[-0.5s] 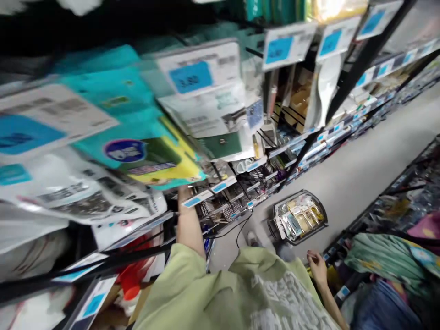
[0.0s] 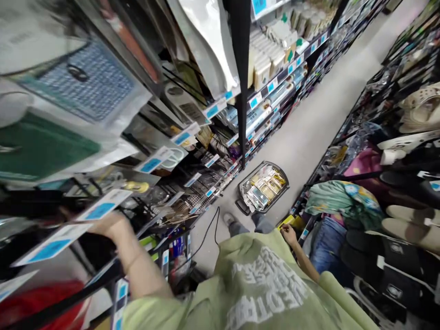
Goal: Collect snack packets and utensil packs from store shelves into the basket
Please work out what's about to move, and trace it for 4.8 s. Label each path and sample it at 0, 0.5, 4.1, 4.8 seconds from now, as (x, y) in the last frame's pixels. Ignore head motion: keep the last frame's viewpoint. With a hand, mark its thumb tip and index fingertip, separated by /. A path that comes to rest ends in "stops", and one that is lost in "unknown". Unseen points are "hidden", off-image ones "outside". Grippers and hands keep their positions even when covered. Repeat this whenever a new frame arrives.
grey-blue utensil pack on white card: (257, 196) (257, 196) (207, 216) (179, 194)
left hand: (102, 207)/(62, 252) (261, 220)/(259, 213) (181, 230)/(175, 226) (121, 224)/(94, 223)
right hand: (281, 224)/(282, 226) (266, 201)/(268, 197) (184, 203)/(187, 196) (158, 233)/(159, 215)

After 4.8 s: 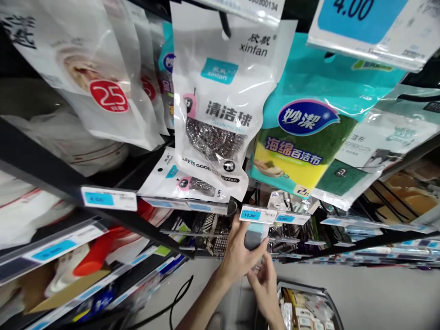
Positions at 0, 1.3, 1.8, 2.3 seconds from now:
left hand: (260, 236)/(255, 219) (259, 223)/(254, 202) unknown
right hand: (248, 270)/(257, 249) (246, 256)/(252, 238) (246, 299)/(245, 286) outside

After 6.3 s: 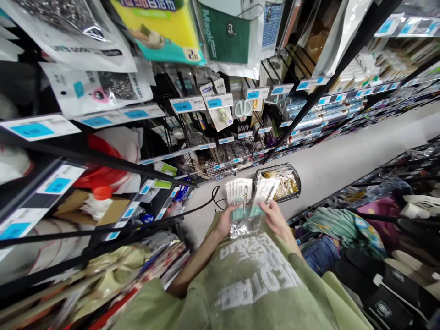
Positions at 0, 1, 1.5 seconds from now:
single clear pack with teal utensil: (261, 202) (252, 204) hidden
right hand: (263, 204)/(262, 199) (248, 203)/(249, 198) unknown

